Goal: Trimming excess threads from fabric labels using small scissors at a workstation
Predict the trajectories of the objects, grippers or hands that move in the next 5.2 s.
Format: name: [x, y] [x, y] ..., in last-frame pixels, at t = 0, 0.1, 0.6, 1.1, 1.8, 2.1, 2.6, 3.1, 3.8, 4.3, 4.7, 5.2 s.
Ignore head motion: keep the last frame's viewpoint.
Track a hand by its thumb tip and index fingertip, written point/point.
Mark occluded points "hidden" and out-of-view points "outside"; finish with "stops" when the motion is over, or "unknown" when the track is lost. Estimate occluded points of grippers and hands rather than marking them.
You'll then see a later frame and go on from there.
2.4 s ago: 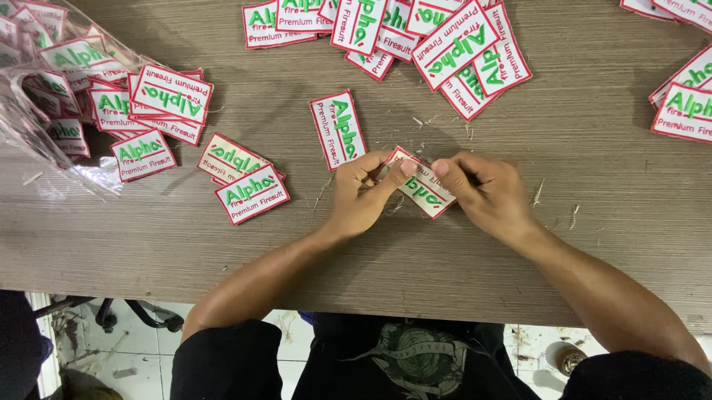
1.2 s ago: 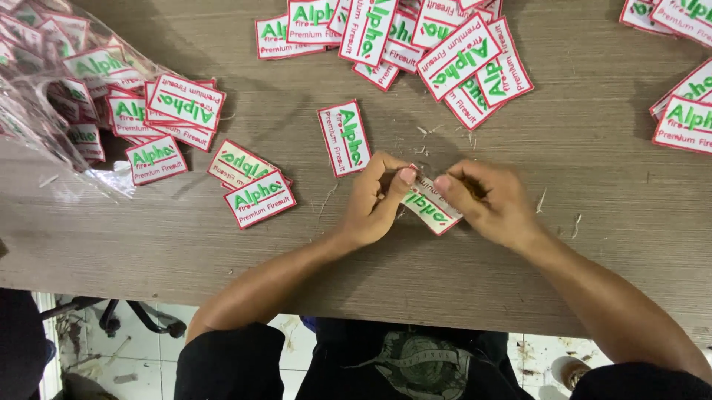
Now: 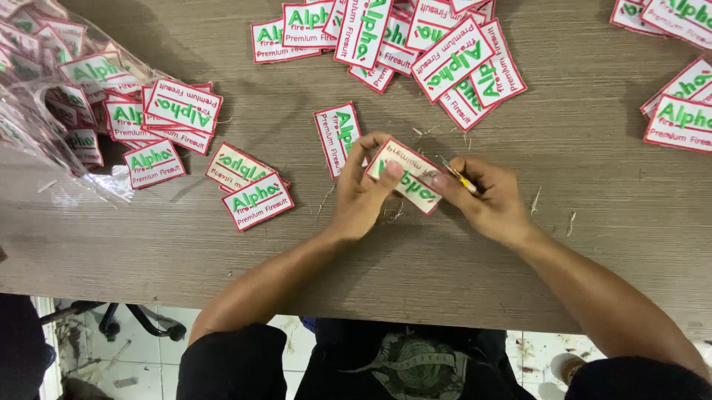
red-bordered Alpha fabric label: [406, 176] [410, 178] [411, 175] [407, 181] [408, 177] [401, 168] [400, 158] [425, 162] [430, 155] [439, 170] [416, 147] [413, 148]
yellow-handled thread snips: [459, 178] [463, 173] [508, 129] [459, 174] [475, 171] [472, 158] [478, 154] [505, 146] [509, 152] [530, 159] [517, 139] [492, 155]
left hand: [397, 166]/[395, 144] [415, 181]/[412, 173] [421, 177]/[417, 166] [417, 176]/[415, 181] [419, 170]/[416, 181] [404, 157]/[411, 163] [396, 154]/[404, 149] [408, 163]/[407, 157] [392, 162]/[387, 149] [370, 145]/[385, 158] [405, 162]/[404, 160] [413, 187]/[407, 158]
right hand: [439, 178]/[444, 188] [444, 171]/[448, 188] [472, 127]/[468, 142] [438, 167]/[439, 185] [452, 158]/[449, 172] [448, 155]/[449, 178] [444, 164]/[451, 154] [466, 149]/[472, 152] [476, 161]/[471, 136] [486, 157]/[480, 151] [472, 138]/[481, 130] [455, 158]/[460, 160]

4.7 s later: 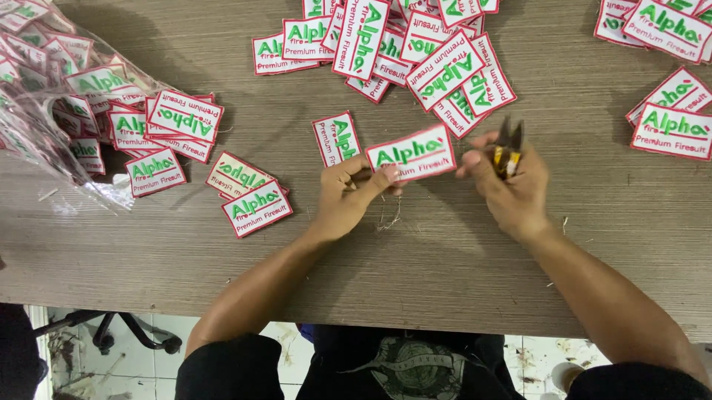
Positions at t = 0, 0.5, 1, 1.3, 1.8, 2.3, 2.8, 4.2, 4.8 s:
red-bordered Alpha fabric label: [412, 157] [408, 158] [382, 160] [378, 158] [380, 159] [379, 158] [380, 158] [435, 145] [433, 155]
yellow-handled thread snips: [507, 149] [484, 164] [475, 169] [460, 182] [457, 180] [457, 180] [458, 179] [493, 157] [499, 157]
left hand: [401, 171]/[400, 169] [409, 195]/[403, 167] [404, 184]/[405, 169] [401, 177]/[401, 168] [401, 179]/[401, 162] [401, 179]/[401, 163] [401, 178]/[401, 163] [404, 183]/[402, 157] [344, 145]/[366, 163]
right hand: [465, 148]/[473, 140] [449, 167]/[454, 169] [493, 168]/[462, 169] [447, 186]/[459, 174] [444, 180]/[458, 175] [444, 182]/[458, 181] [445, 180]/[459, 183] [470, 150]/[467, 163] [478, 155]/[472, 160]

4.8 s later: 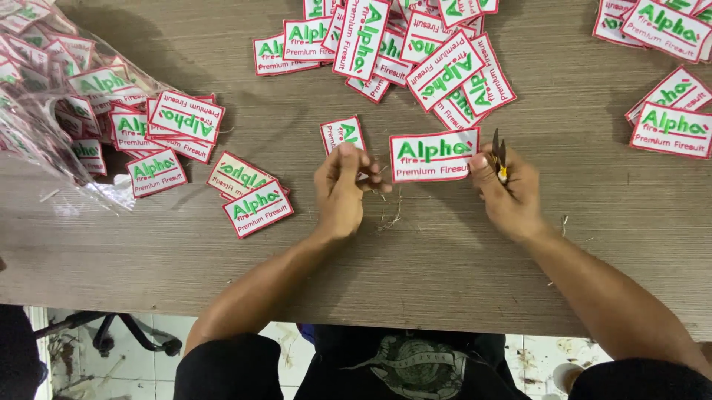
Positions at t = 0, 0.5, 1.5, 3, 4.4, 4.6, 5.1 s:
red-bordered Alpha fabric label: [434, 156] [421, 148] [424, 151] [406, 204] [398, 195] stops
yellow-handled thread snips: [500, 157] [525, 149] [455, 181] [464, 198] [448, 185] [450, 185] [454, 184]
left hand: [346, 146]/[368, 163] [395, 169]/[402, 166] [395, 167]/[405, 161] [410, 202]/[415, 195] [404, 185]/[414, 181] stops
right hand: [479, 155]/[472, 160] [500, 134]/[496, 148] [445, 183]/[460, 176] [440, 195]/[440, 195] [439, 184]/[447, 168] [443, 182]/[445, 172] [448, 182]/[449, 172]

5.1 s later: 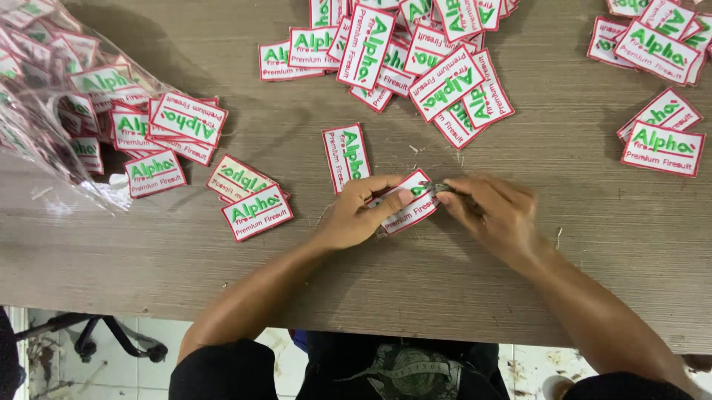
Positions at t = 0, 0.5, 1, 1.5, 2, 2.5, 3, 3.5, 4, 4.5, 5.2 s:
red-bordered Alpha fabric label: [403, 202] [438, 181] [447, 54] stops
red-bordered Alpha fabric label: [347, 157] [347, 157] [353, 160] [410, 204] [416, 201] [427, 188] [434, 180] [436, 174] [436, 168] [407, 178] [395, 187]
yellow-handled thread snips: [454, 192] [494, 179] [499, 166] [454, 188] [460, 182] [473, 174] [484, 171] [487, 170] [485, 168] [466, 181] [463, 192]
left hand: [411, 191]/[418, 186] [346, 160]/[370, 170] [358, 158]/[333, 125] [409, 181]/[400, 176] [422, 197]/[409, 164] [413, 201]/[409, 191] [415, 191]/[408, 162] [399, 179]/[396, 172] [390, 174]/[399, 142] [414, 194]/[404, 183] [412, 197]/[407, 196]
right hand: [448, 190]/[449, 181] [471, 175]/[474, 176] [468, 160]/[466, 160] [427, 199]/[444, 204] [437, 194]/[448, 197] [446, 185]/[458, 192] [448, 178]/[464, 187] [443, 174]/[457, 181] [450, 175]/[466, 186] [432, 185]/[433, 187] [446, 184]/[448, 203]

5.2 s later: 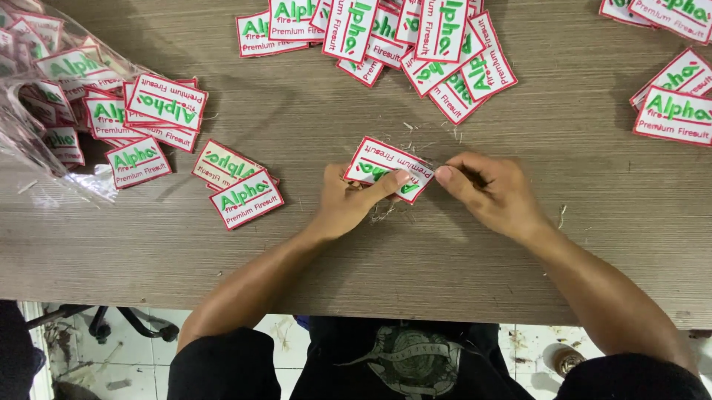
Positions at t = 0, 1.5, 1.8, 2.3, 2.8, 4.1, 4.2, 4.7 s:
red-bordered Alpha fabric label: [388, 170] [395, 178] [393, 174] [394, 173] [403, 184] [410, 192] stops
yellow-handled thread snips: [462, 172] [477, 164] [504, 136] [465, 170] [453, 178] stops
left hand: [407, 180]/[402, 178] [407, 183]/[403, 181] [404, 179]/[401, 173] [392, 165]/[385, 161] [405, 171]/[399, 166] [408, 181]/[403, 180] stops
right hand: [442, 165]/[446, 184] [455, 154]/[450, 164] [476, 133]/[465, 145] [438, 173]/[438, 173] [436, 170]/[439, 189] [429, 169]/[434, 193] stops

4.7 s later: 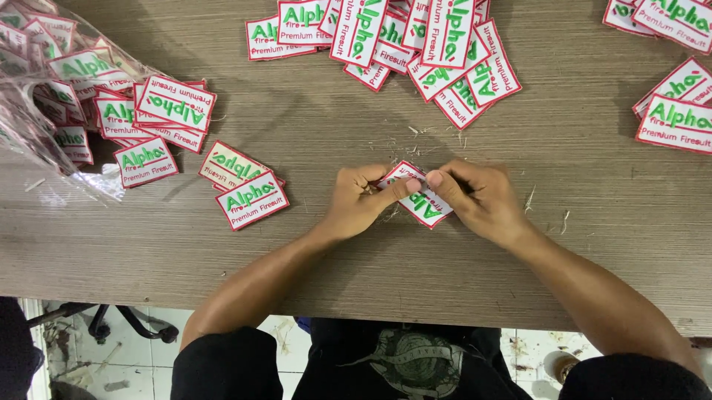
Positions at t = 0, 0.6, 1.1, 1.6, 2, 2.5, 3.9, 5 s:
red-bordered Alpha fabric label: [416, 194] [413, 187] [411, 185] [423, 191] [415, 190] [414, 192] [418, 173] [389, 155]
yellow-handled thread snips: [454, 183] [453, 183] [452, 178] [451, 179] [468, 174] [465, 174] [474, 162] [460, 150]
left hand: [415, 183]/[409, 181] [345, 126]/[357, 114] [340, 125]/[367, 112] [424, 190]/[421, 168] [414, 181]/[408, 172] [415, 182]/[409, 173] [390, 159]/[389, 117] [398, 160]/[409, 144]
right hand: [432, 170]/[436, 193] [433, 184]/[437, 191] [435, 185]/[439, 197] [419, 188]/[432, 165] [448, 161]/[447, 186] [442, 164]/[443, 185] [445, 163]/[448, 181] [453, 151]/[462, 136]

